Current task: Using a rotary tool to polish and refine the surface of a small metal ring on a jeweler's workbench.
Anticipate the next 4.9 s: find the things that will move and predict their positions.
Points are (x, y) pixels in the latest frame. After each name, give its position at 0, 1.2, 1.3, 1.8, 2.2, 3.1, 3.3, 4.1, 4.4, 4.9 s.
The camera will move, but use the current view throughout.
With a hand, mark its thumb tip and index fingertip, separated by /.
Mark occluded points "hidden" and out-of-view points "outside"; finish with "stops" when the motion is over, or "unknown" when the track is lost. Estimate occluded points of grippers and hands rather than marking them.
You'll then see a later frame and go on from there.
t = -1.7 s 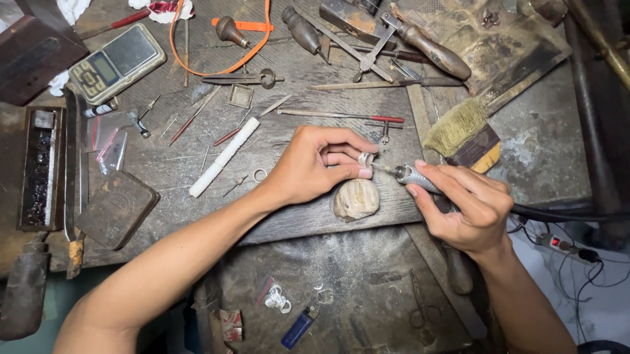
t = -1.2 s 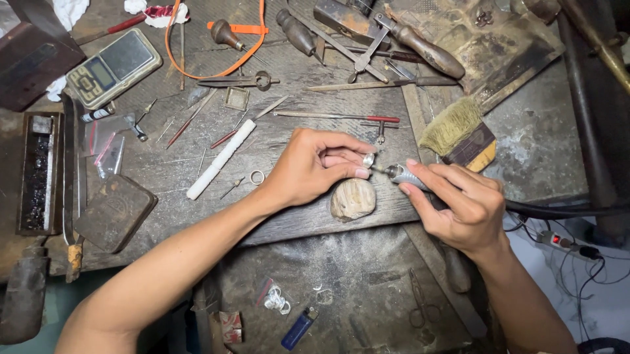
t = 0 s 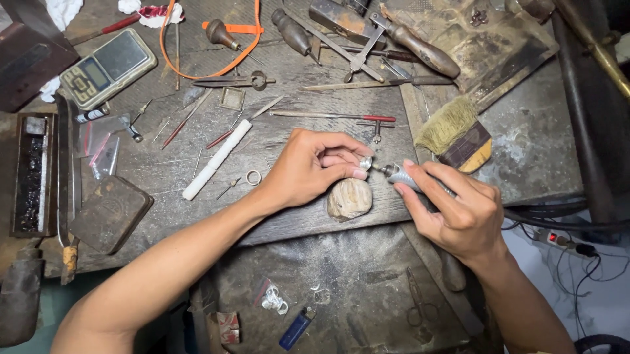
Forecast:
right hand: (403, 181)/(405, 170) (398, 192)/(404, 177) (400, 185)/(400, 175) (398, 191)/(400, 180) (400, 188)/(402, 178) (401, 189)/(405, 180) (397, 192)/(400, 183) (398, 192)/(400, 179) stops

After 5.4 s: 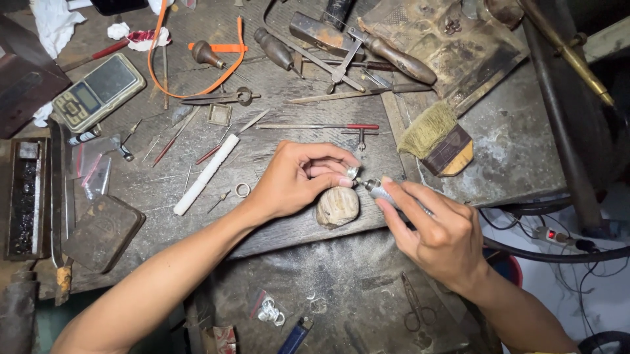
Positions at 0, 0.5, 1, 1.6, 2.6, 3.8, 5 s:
wide silver ring: (351, 173) (351, 173) (351, 174) (349, 165) (351, 174) (348, 155) (354, 172)
silver rotary tool handpiece: (389, 196) (387, 195) (389, 191) (402, 198) (387, 196) (406, 181) (390, 194)
left hand: (352, 183)/(357, 162) (352, 182)/(357, 162) (350, 182)/(358, 166) (350, 175)/(355, 156) (353, 179)/(360, 168) (350, 167)/(357, 147) (354, 178)/(360, 163)
right hand: (379, 199)/(381, 186) (379, 196)/(381, 186) (383, 194)/(385, 184) (396, 200)/(398, 188) (379, 198)/(383, 182) (393, 182)/(401, 165) (384, 197)/(388, 187)

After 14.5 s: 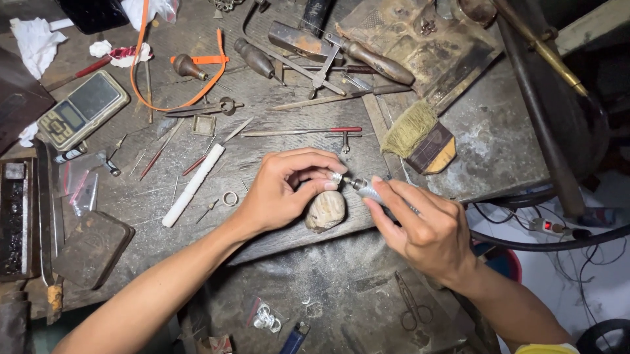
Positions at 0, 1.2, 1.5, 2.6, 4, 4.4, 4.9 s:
silver rotary tool handpiece: (375, 194) (376, 196) (373, 197) (377, 199) (377, 195) (389, 195) (383, 199)

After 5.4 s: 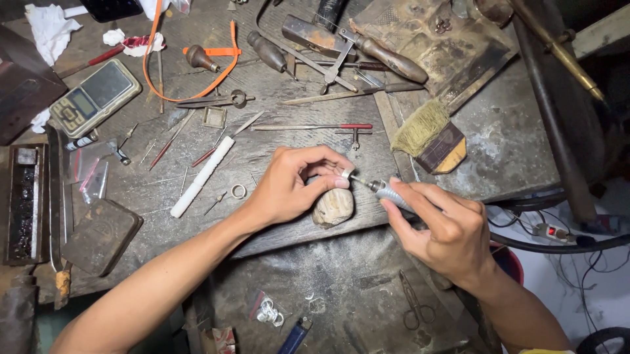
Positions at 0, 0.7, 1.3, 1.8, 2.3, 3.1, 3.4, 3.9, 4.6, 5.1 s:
left hand: (349, 181)/(351, 166) (350, 182)/(351, 168) (349, 182)/(352, 167) (348, 182)/(351, 167) (350, 182)/(352, 165) (349, 179)/(355, 163) (347, 178)/(338, 165) (348, 180)/(350, 160) stops

